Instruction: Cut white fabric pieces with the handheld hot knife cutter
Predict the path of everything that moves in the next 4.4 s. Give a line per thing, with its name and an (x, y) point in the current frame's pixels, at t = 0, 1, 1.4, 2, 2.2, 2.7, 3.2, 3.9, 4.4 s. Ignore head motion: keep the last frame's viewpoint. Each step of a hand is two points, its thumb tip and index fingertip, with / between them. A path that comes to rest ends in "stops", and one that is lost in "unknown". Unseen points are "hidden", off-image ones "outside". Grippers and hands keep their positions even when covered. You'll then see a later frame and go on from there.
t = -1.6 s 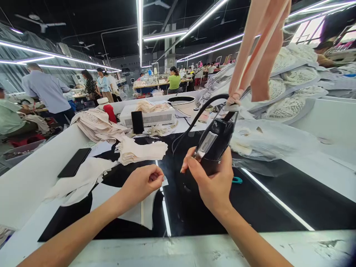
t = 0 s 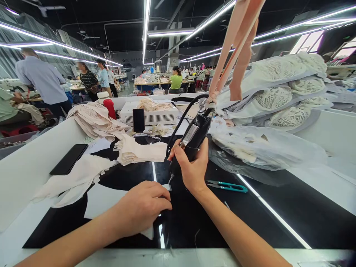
black handheld hot knife cutter: (193, 139) (196, 139) (196, 140) (197, 139) (195, 138) (199, 142) (203, 145) (207, 146) (203, 146)
left hand: (159, 198)/(170, 208) (161, 189)/(168, 188) (159, 189)/(166, 188) (158, 189)/(166, 188) (158, 190)/(167, 187) (159, 189)/(166, 188) (160, 197)/(163, 200) (154, 197)/(160, 199) (153, 196)/(159, 202)
right hand: (172, 145)/(188, 143) (172, 146)/(188, 141) (172, 146)/(189, 141) (173, 146)/(189, 141) (174, 145)/(188, 142) (175, 149)/(189, 145) (176, 154)/(192, 150) (182, 149)/(198, 147) (177, 150)/(194, 148)

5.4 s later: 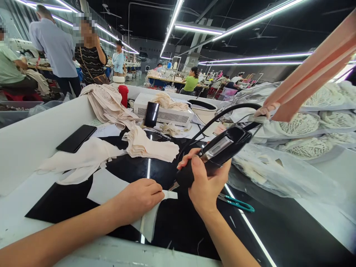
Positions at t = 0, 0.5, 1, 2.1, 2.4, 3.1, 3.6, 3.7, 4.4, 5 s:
black handheld hot knife cutter: (218, 152) (225, 156) (222, 161) (225, 162) (220, 160) (232, 169) (233, 176) (232, 176) (231, 179) (212, 159)
white fabric piece with seam: (129, 200) (129, 200) (129, 199) (129, 199) (129, 199) (127, 192) (126, 190) (126, 190) (129, 189) (129, 190)
left hand: (156, 195)/(161, 199) (156, 194)/(161, 199) (156, 194)/(160, 200) (156, 195)/(161, 198) (157, 194)/(164, 196) (137, 194)/(152, 197) (140, 193)/(149, 199) (140, 192)/(149, 200) (156, 233)/(162, 202) (160, 238)/(162, 204)
right hand: (190, 152)/(208, 152) (197, 154)/(214, 155) (192, 160)/(209, 158) (195, 160)/(214, 156) (191, 160)/(209, 160) (197, 166)/(220, 169) (194, 173)/(219, 176) (194, 174)/(217, 176) (193, 175)/(215, 176) (181, 159)/(200, 161)

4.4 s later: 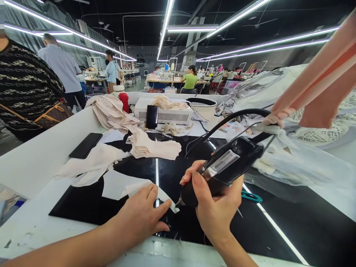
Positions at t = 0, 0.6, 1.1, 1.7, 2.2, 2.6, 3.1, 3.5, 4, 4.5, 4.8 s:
black handheld hot knife cutter: (224, 167) (207, 151) (196, 147) (194, 147) (196, 148) (190, 147) (219, 160) (225, 167) (225, 169) (228, 173) (228, 171)
white fabric piece with seam: (136, 189) (136, 190) (136, 190) (137, 191) (137, 192) (137, 192) (146, 202) (146, 205) (140, 203) (139, 205) (138, 208)
left hand: (166, 230)/(169, 200) (171, 235)/(169, 202) (174, 235)/(170, 202) (169, 230)/(167, 200) (163, 231)/(162, 203) (157, 211)/(160, 201) (148, 209)/(148, 210) (146, 201)/(148, 210) (163, 215)/(168, 217) (158, 218)/(168, 219) (155, 222)/(167, 221)
right hand: (189, 167)/(210, 166) (179, 154)/(196, 154) (173, 150)/(187, 149) (171, 150)/(186, 148) (169, 152)/(186, 150) (167, 149)/(182, 148) (187, 162)/(203, 157) (191, 168)/(207, 164) (190, 172)/(209, 166) (192, 178)/(207, 172) (191, 175)/(207, 172)

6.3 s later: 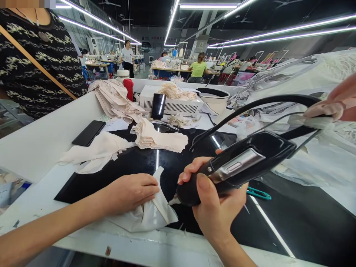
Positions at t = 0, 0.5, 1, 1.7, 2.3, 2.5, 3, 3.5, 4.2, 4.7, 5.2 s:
black handheld hot knife cutter: (238, 167) (236, 165) (220, 158) (207, 147) (207, 148) (209, 149) (202, 140) (193, 138) (281, 146) stops
white fabric piece with seam: (146, 211) (147, 209) (147, 208) (147, 207) (146, 211) (146, 210) (145, 211) (144, 210) (144, 205) (174, 212) (159, 179)
left hand: (156, 194)/(159, 193) (155, 221)/(165, 203) (156, 221)/(165, 202) (159, 222)/(167, 202) (152, 184)/(162, 187) (148, 181)/(158, 187) (146, 183)/(158, 189) (147, 184)/(159, 189) (151, 174)/(152, 181) (167, 170)/(164, 169) (157, 154)/(152, 163)
right hand: (197, 167)/(215, 163) (194, 167)/(214, 164) (186, 157)/(206, 154) (180, 148)/(200, 146) (177, 151)/(199, 146) (179, 152)/(202, 145) (177, 145)/(197, 143) (173, 141)/(190, 140) (238, 165)/(245, 165) (171, 175)/(166, 193) (157, 161)/(157, 170)

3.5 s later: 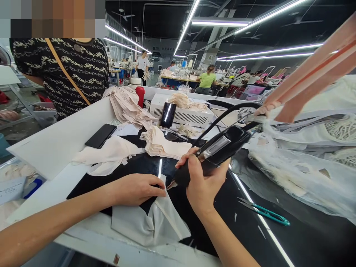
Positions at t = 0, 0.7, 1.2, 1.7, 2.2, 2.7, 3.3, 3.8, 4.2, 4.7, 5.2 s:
black handheld hot knife cutter: (214, 154) (309, 173) stops
white fabric piece with seam: (153, 221) (153, 216) (196, 230) (174, 190) (176, 144) (171, 147) (169, 147) (172, 146) stops
white fabric piece with seam: (108, 152) (108, 152) (108, 152) (108, 152) (108, 152) (108, 152) (108, 152) (109, 155) (104, 157) (156, 199) (170, 204)
left hand: (154, 192)/(167, 200) (158, 182)/(159, 190) (183, 182)/(177, 181) (169, 163)/(161, 171) (165, 125)/(163, 124) (156, 133)/(156, 132) (165, 145)/(166, 139) (119, 141)/(118, 145) (129, 141)/(126, 146) (169, 176)/(157, 176) (174, 183)/(171, 186)
right hand: (187, 152)/(205, 153) (257, 185)/(263, 185) (185, 187)/(176, 205) (169, 171)/(166, 180) (183, 140)/(184, 141) (183, 144)/(182, 142) (173, 149)/(168, 145) (169, 164)/(164, 161) (157, 170)/(154, 164) (152, 200)/(156, 203) (166, 217)/(177, 225)

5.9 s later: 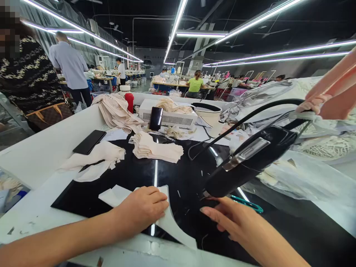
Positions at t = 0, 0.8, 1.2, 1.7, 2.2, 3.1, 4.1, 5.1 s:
black handheld hot knife cutter: (249, 159) (214, 150) (213, 147) (212, 149) (212, 149) (213, 150) (210, 150) (216, 150)
white fabric piece with seam: (153, 211) (147, 211) (147, 214) (146, 213) (146, 213) (145, 217) (144, 217) (144, 214)
left hand: (163, 210)/(164, 209) (169, 210)/(167, 216) (169, 213)/(166, 220) (170, 211)/(167, 217) (170, 211)/(165, 219) (166, 213)/(168, 215) (165, 212)/(169, 214) (162, 205)/(165, 208)
right hand: (198, 204)/(201, 205) (189, 154)/(201, 150) (191, 153)/(201, 146) (191, 154)/(201, 150) (191, 154)/(199, 151) (191, 156)/(200, 152) (188, 156)/(196, 151) (193, 155)/(203, 149)

